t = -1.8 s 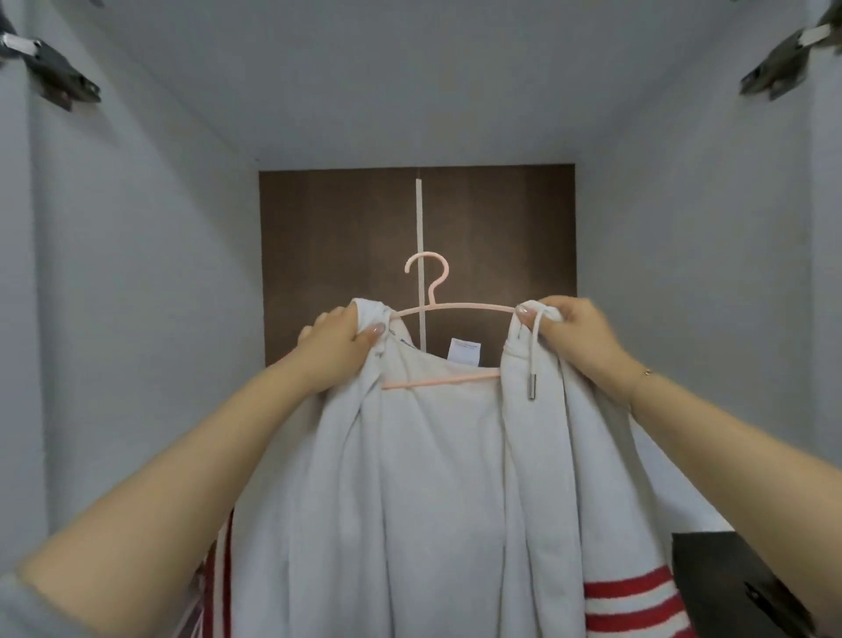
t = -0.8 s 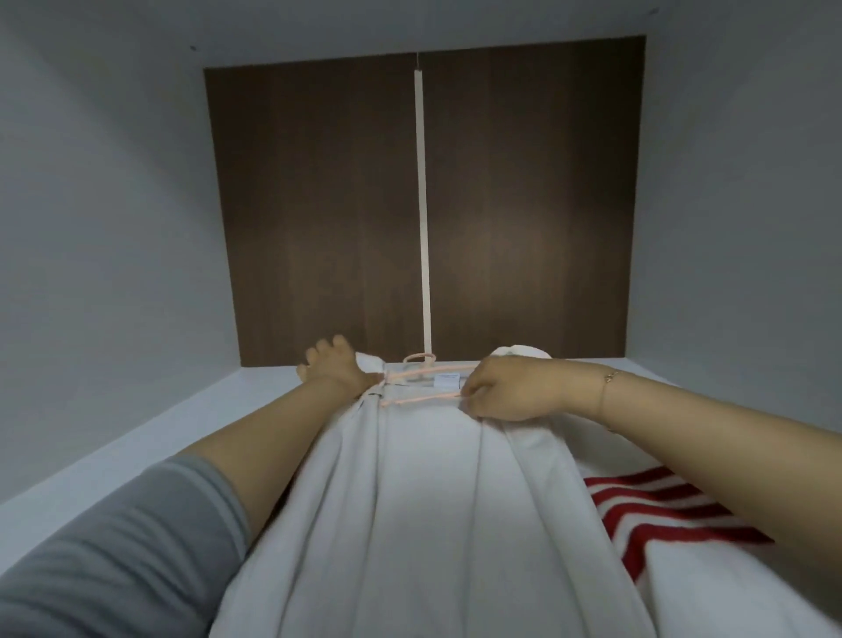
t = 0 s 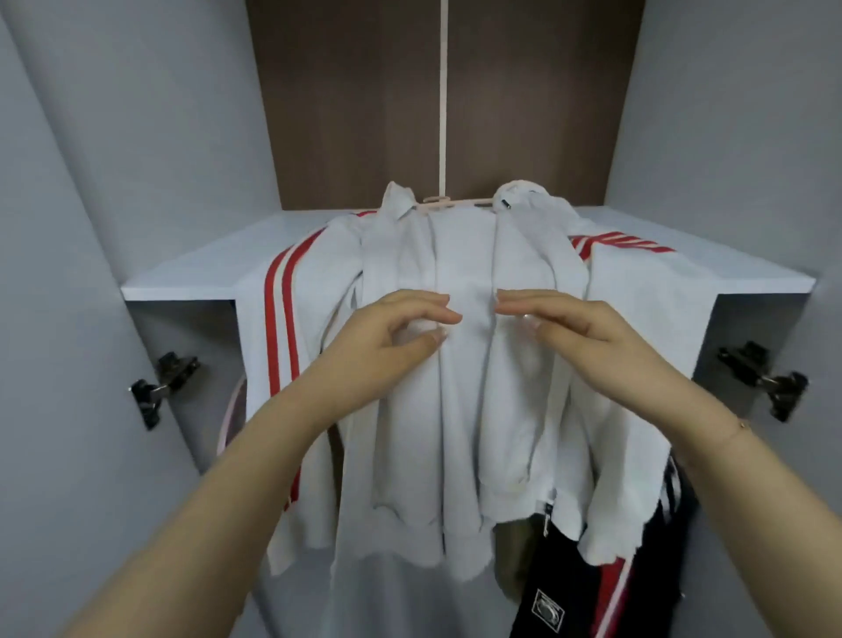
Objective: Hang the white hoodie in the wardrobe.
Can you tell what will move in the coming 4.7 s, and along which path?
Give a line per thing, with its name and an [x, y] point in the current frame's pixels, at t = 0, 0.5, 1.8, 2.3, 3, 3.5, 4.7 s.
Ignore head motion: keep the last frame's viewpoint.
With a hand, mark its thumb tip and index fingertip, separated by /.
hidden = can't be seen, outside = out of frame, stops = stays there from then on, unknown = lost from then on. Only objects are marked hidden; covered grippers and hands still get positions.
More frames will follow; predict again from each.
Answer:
white hoodie with red stripes: [460, 362] [460, 362] [464, 373] [481, 449] [511, 410] [505, 410] [470, 370]
left hand: [442, 329]/[464, 317] [378, 514]/[416, 517] outside/[425, 624] [534, 616]/[560, 624] [562, 584]/[559, 557] [568, 621]/[573, 630] [518, 421]/[495, 449]
right hand: [533, 324]/[494, 309] [555, 526]/[529, 519] [561, 532]/[553, 536] outside [590, 600]/[540, 574] [583, 618]/[569, 635] [500, 361]/[506, 382]

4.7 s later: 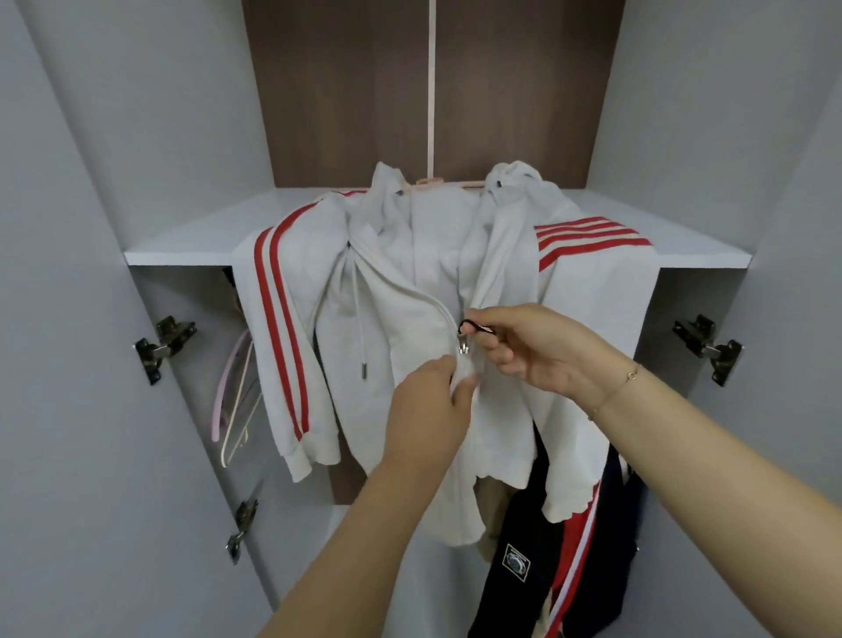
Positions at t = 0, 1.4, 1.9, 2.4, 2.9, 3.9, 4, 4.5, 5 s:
white hoodie with red stripes: [434, 322] [474, 286] [445, 285] [459, 290] [479, 413] [456, 487] [455, 462] [468, 407] [476, 460]
peach plastic hanger: [434, 184] hidden hidden [455, 150] [470, 243] [472, 331] [482, 316] [492, 314] [488, 328]
left hand: [479, 371]/[456, 393] [497, 260]/[478, 255] [396, 197]/[374, 196] [388, 167]/[381, 172] [336, 275]/[353, 297] [391, 379]/[409, 376] [390, 369]/[407, 361] [417, 368]/[435, 355] [450, 419]/[462, 404]
right hand: [463, 317]/[465, 333] [460, 144]/[464, 142] [468, 173]/[489, 182] [461, 148]/[489, 163] [472, 246]/[497, 261] [472, 351]/[469, 352] [479, 335]/[477, 336] [486, 352]/[480, 347] [519, 435]/[504, 420]

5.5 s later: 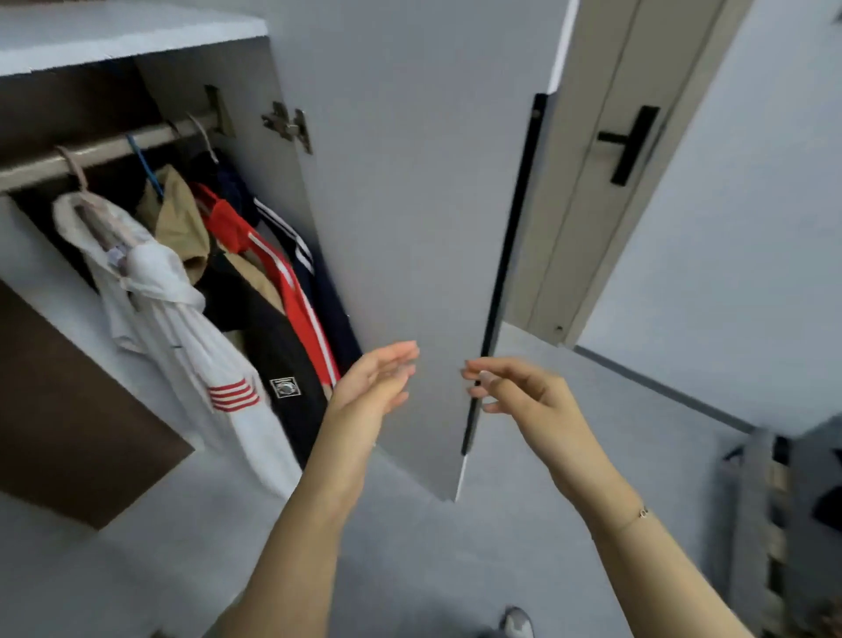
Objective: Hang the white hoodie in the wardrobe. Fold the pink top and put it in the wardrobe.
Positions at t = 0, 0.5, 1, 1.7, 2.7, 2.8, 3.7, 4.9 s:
left hand: [403, 370]/[419, 345] outside outside outside outside outside outside outside
right hand: [484, 374]/[466, 367] outside outside outside outside outside unknown

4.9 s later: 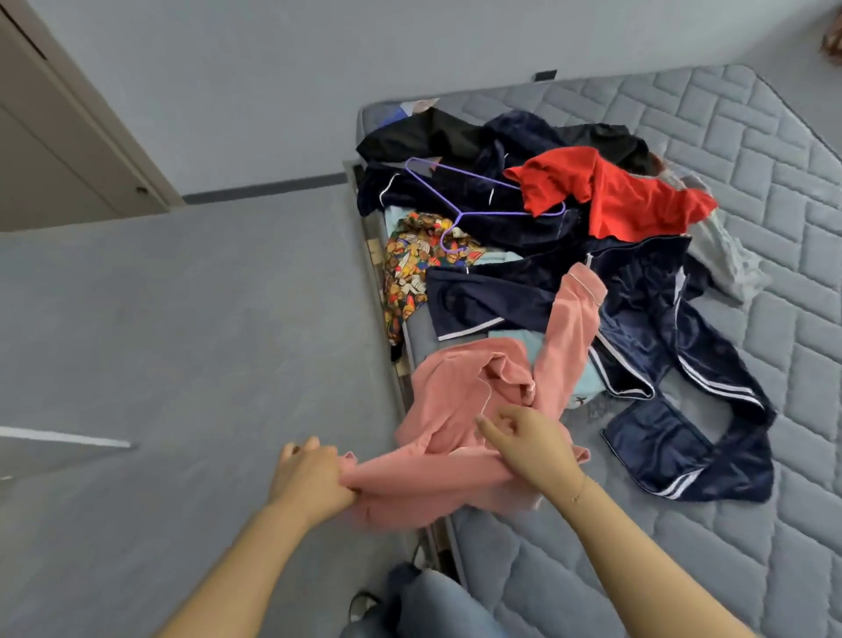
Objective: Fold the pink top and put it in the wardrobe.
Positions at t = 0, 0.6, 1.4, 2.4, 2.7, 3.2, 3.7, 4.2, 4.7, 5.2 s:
pink top with white lettering: [467, 428] [486, 429] [527, 444] [522, 459] [493, 478] [487, 420] [506, 384] [510, 375] [511, 382] [522, 387]
left hand: [357, 472]/[346, 464] [468, 465]/[454, 443] [486, 411]/[450, 407] [357, 479]/[371, 473] [317, 563]/[305, 514] [418, 352]/[416, 328] [494, 479]/[482, 489] [466, 433]/[460, 431] [531, 485]/[508, 473] [456, 409]/[468, 414]
right hand: [479, 415]/[509, 441] [495, 438]/[497, 435] [531, 415]/[513, 402] [516, 460]/[506, 444] [498, 482]/[493, 504] [559, 368]/[545, 365] [547, 473]/[543, 445] [587, 439]/[576, 435] [595, 453]/[610, 435] [642, 379]/[639, 380]

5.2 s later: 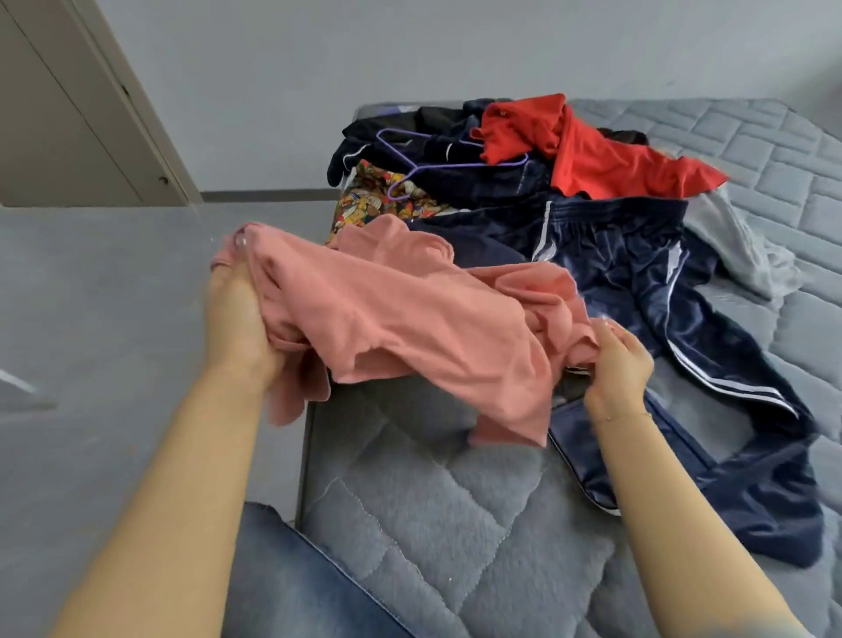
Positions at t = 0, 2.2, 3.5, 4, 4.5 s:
pink top with white lettering: [421, 316] [488, 436] [439, 380] [420, 374] [436, 375]
left hand: [244, 234]/[260, 244] [307, 511]/[335, 500] [318, 471]/[304, 454] [276, 439]/[258, 454] [327, 457]/[306, 421]
right hand: [589, 323]/[584, 322] [649, 531]/[659, 532] [415, 453]/[422, 466] [437, 409]/[443, 437] [434, 383]/[448, 395]

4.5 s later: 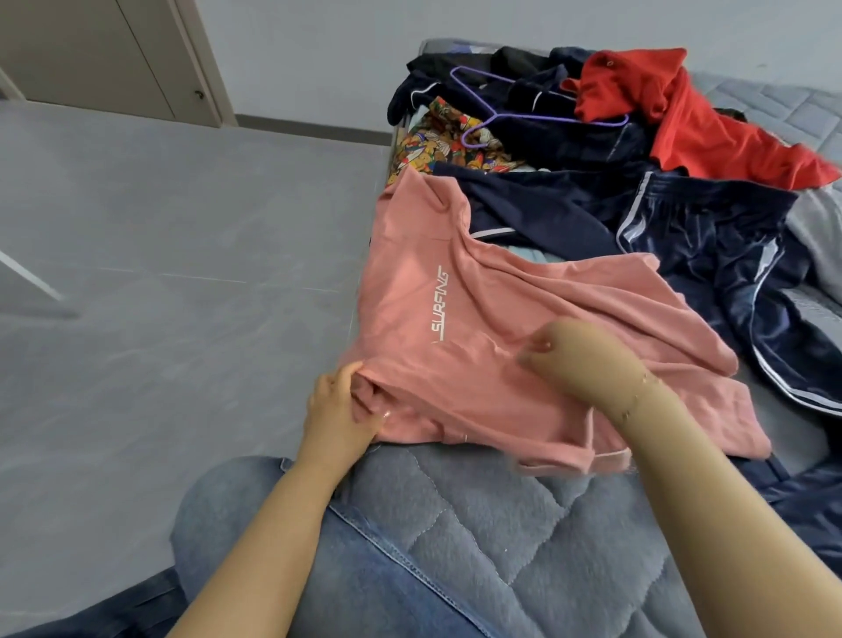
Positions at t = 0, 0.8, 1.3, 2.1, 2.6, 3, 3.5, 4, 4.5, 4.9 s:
pink top with white lettering: [513, 342] [523, 344] [544, 343] [536, 347] [545, 398] [557, 400] [553, 398] [551, 391] [576, 363] [544, 402]
left hand: [385, 410]/[365, 371] [429, 393]/[429, 405] [439, 340]/[444, 335] [412, 391]/[412, 407] [371, 448]/[359, 460] [524, 442]/[518, 419] [531, 354]/[538, 337] [528, 285]/[521, 283] [566, 233]/[562, 237] [542, 361]/[555, 356]
right hand: [522, 350]/[535, 366] [595, 397]/[583, 397] [787, 335]/[785, 336] [713, 402]/[699, 399] [746, 507]/[753, 503] [776, 513]/[813, 507] [699, 341]/[691, 318] [654, 291]/[647, 293] [760, 249]/[748, 242] [735, 415]/[721, 400]

